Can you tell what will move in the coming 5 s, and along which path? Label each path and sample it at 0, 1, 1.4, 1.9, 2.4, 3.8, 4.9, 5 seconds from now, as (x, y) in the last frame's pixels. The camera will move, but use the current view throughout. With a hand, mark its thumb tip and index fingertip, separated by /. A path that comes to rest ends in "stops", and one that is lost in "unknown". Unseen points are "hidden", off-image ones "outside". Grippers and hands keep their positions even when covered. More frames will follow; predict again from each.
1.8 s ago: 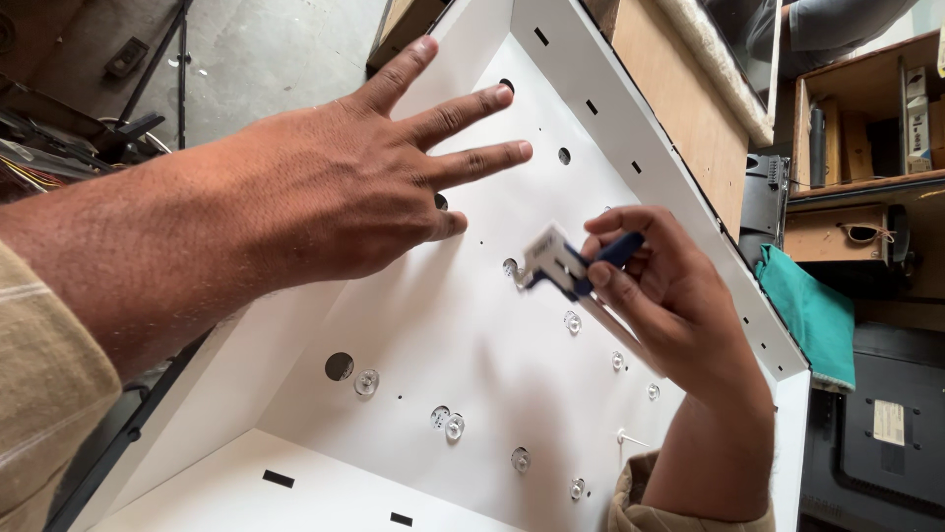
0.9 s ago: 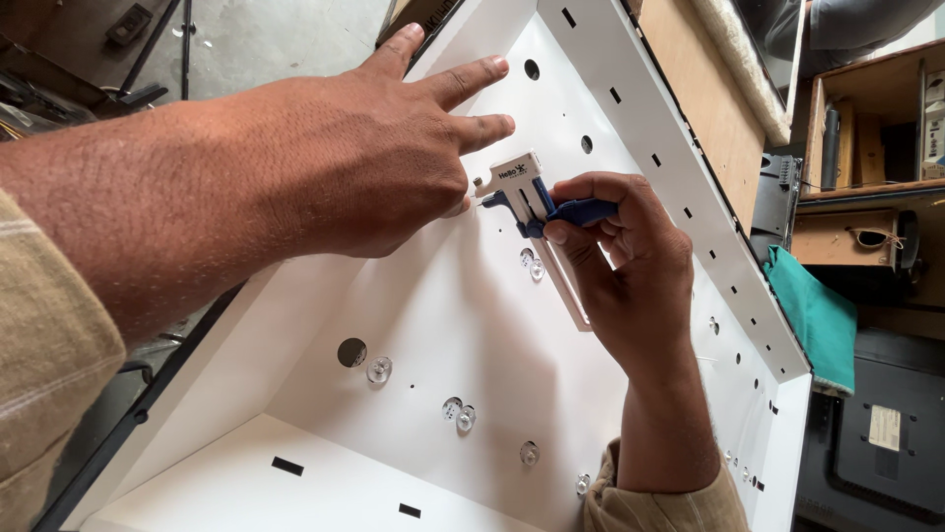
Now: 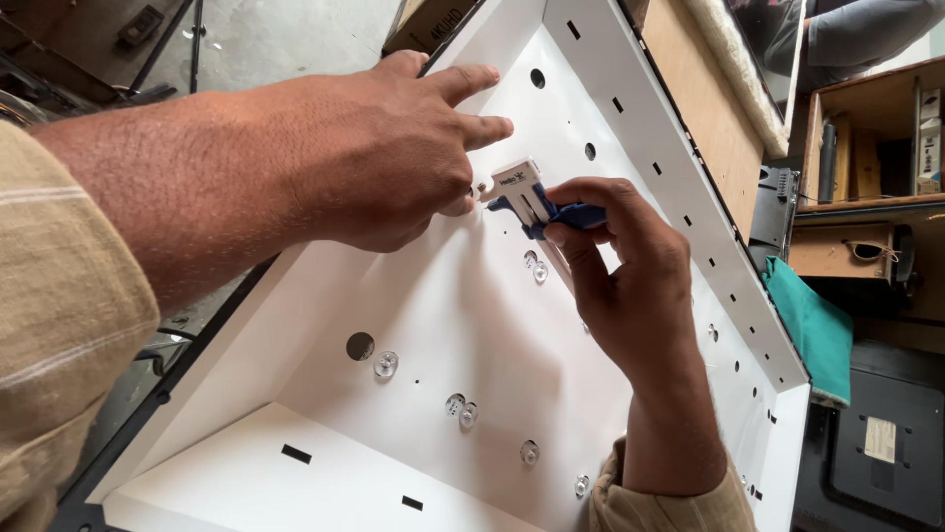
blue and white compass circle cutter: (543, 233) (545, 235) (544, 234) (542, 231) (540, 231) (540, 230) (532, 212) (532, 211)
left hand: (442, 212)/(436, 200) (431, 193)/(442, 202) (430, 187)/(449, 204) (422, 184)/(451, 205) (418, 178)/(450, 201) (440, 199)/(427, 186) (394, 172)/(485, 136) (394, 169)/(497, 122)
right hand: (549, 223)/(553, 192) (555, 227)/(558, 196) (554, 227)/(557, 193) (552, 224)/(554, 189) (548, 222)/(544, 180) (552, 223)/(543, 181) (554, 214)/(579, 180) (554, 215)/(578, 183)

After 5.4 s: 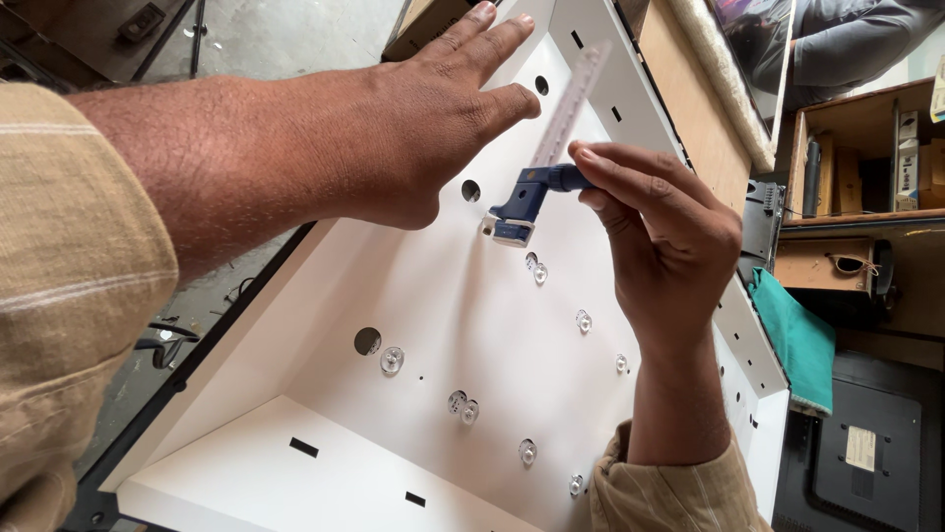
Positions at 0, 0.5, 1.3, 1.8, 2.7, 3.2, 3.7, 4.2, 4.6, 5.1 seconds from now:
blue and white compass circle cutter: (540, 170) (541, 177) (549, 177) (541, 200) (535, 192) (520, 233) (493, 205) (543, 235) (558, 234) (550, 234)
left hand: (403, 152)/(522, 90) (404, 153)/(528, 77) (428, 153)/(522, 40) (395, 125)/outside (396, 128)/outside (393, 129)/outside (395, 129)/outside (397, 121)/outside stops
right hand: (582, 181)/(583, 157) (569, 190)/(583, 168) (581, 185)/(595, 169) (570, 198)/(591, 172) (564, 181)/(577, 149) (547, 192)/(579, 161) (537, 191)/(578, 172) (575, 201)/(606, 177) (591, 206)/(617, 182) (585, 210)/(603, 190)

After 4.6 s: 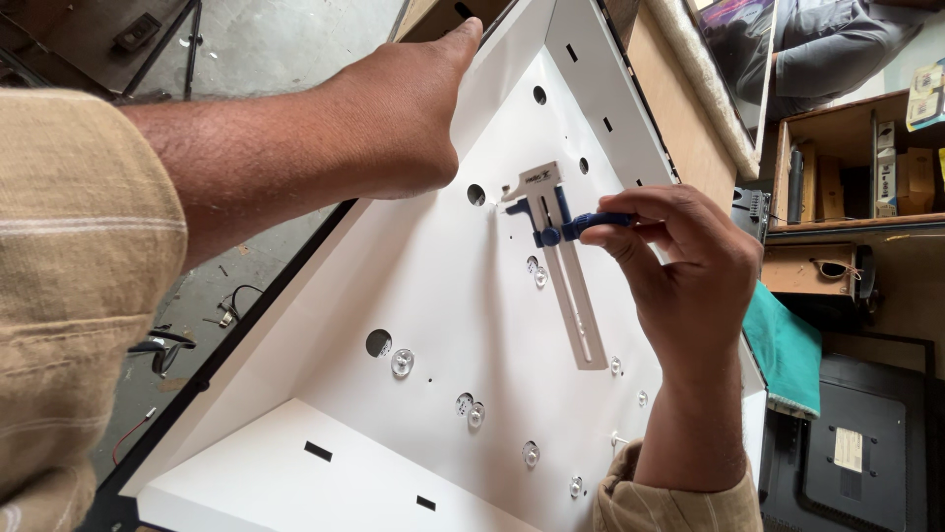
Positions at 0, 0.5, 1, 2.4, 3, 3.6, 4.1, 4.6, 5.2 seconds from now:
blue and white compass circle cutter: (557, 248) (549, 248) (551, 247) (533, 214) (518, 216) (538, 209) (537, 211) (529, 217) (479, 236)
left hand: (405, 142)/(458, 13) (409, 141)/(461, 13) (406, 141)/(457, 14) (405, 153)/(452, 17) (400, 159)/(446, 27) stops
right hand: (588, 222)/(611, 201) (581, 226)/(599, 208) (581, 225)/(599, 211) (524, 230)/(528, 153) (537, 210)/(503, 190) (576, 205)/(592, 182) (574, 198)/(574, 178) (551, 197)/(556, 167) (512, 223)/(540, 189)

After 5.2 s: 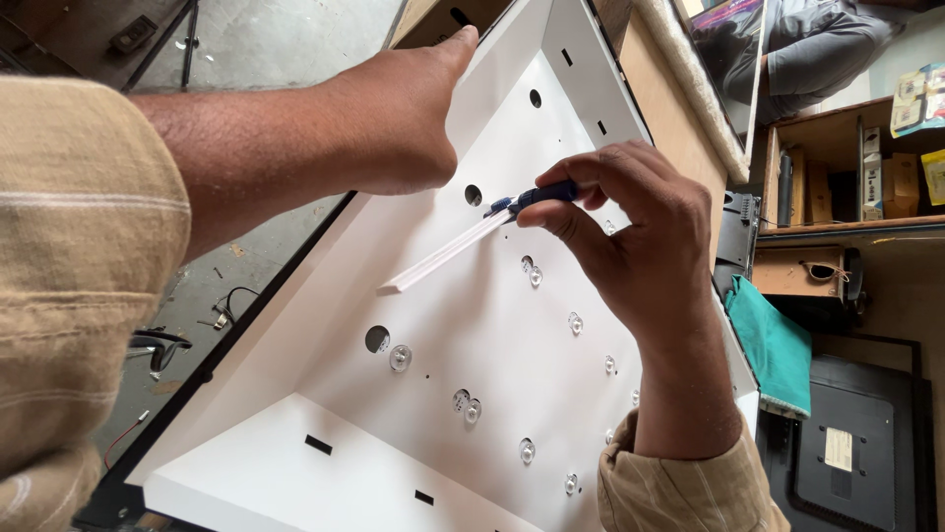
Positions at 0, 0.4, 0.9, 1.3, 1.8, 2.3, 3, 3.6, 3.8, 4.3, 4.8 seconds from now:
blue and white compass circle cutter: (483, 226) (480, 192) (518, 235) (520, 251) (504, 225) (490, 218) (480, 228) (487, 227) (493, 229) (498, 235) (500, 219)
left hand: (402, 146)/(454, 19) (409, 128)/(444, 35) (406, 121)/(452, 32) (410, 122)/(458, 28) (409, 123)/(455, 35) stops
right hand: (516, 214)/(544, 180) (526, 194)/(556, 168) (561, 189)/(557, 171) (567, 212)/(562, 192) (554, 192)/(560, 169) (537, 197)/(549, 174) (513, 205)/(531, 175) (523, 196)/(534, 172) (525, 201)/(536, 175) (541, 204)/(547, 181) (548, 209)/(556, 185)

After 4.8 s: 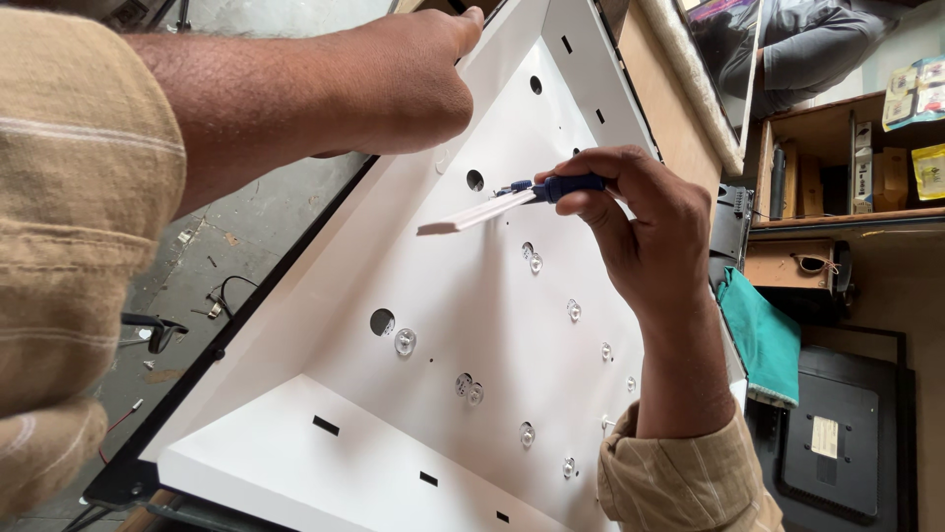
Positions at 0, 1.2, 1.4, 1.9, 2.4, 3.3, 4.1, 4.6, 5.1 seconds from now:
blue and white compass circle cutter: (505, 201) (490, 208) (489, 201) (483, 175) (495, 155) (536, 146) (617, 330) (626, 357) (633, 343)
left hand: (411, 97)/(460, 11) (425, 100)/(458, 34) (434, 92)/(456, 45) (444, 80)/(437, 77) (486, 30)/(478, 83) outside/(477, 46) (458, 181)/(492, 143) (449, 199)/(497, 170) (469, 176)/(474, 186)
right hand: (553, 192)/(562, 168) (519, 189)/(535, 166) (524, 182)/(541, 161) (529, 176)/(549, 157) (529, 166)/(553, 156) (548, 165)/(572, 175) (662, 329)/(650, 326) (665, 356)/(679, 338) (532, 214)/(541, 165)

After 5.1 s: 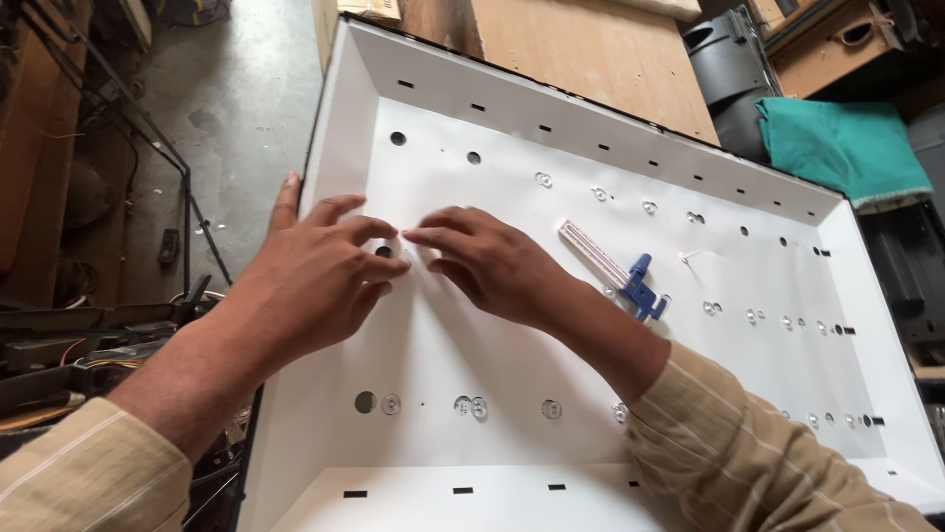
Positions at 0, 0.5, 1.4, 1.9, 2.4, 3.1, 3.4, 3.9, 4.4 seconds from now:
metal scalpel: (739, 443) (739, 443) (739, 443) (739, 443) (739, 443) (737, 430) (677, 310) (468, 204) (452, 172)
left hand: (380, 280)/(394, 276) (359, 269)/(392, 282) (364, 282)/(401, 280) (359, 287)/(395, 281) (366, 312)/(386, 306) (378, 271)/(406, 257) (377, 272)/(402, 256) (377, 265)/(402, 258) (373, 278)/(398, 259)
right hand: (438, 269)/(413, 240) (415, 271)/(414, 261) (408, 248)/(413, 242) (408, 372)/(389, 348) (728, 478)/(723, 455) (755, 454)/(754, 446) (628, 322)/(625, 312) (457, 227)/(450, 224) (452, 217)/(445, 216)

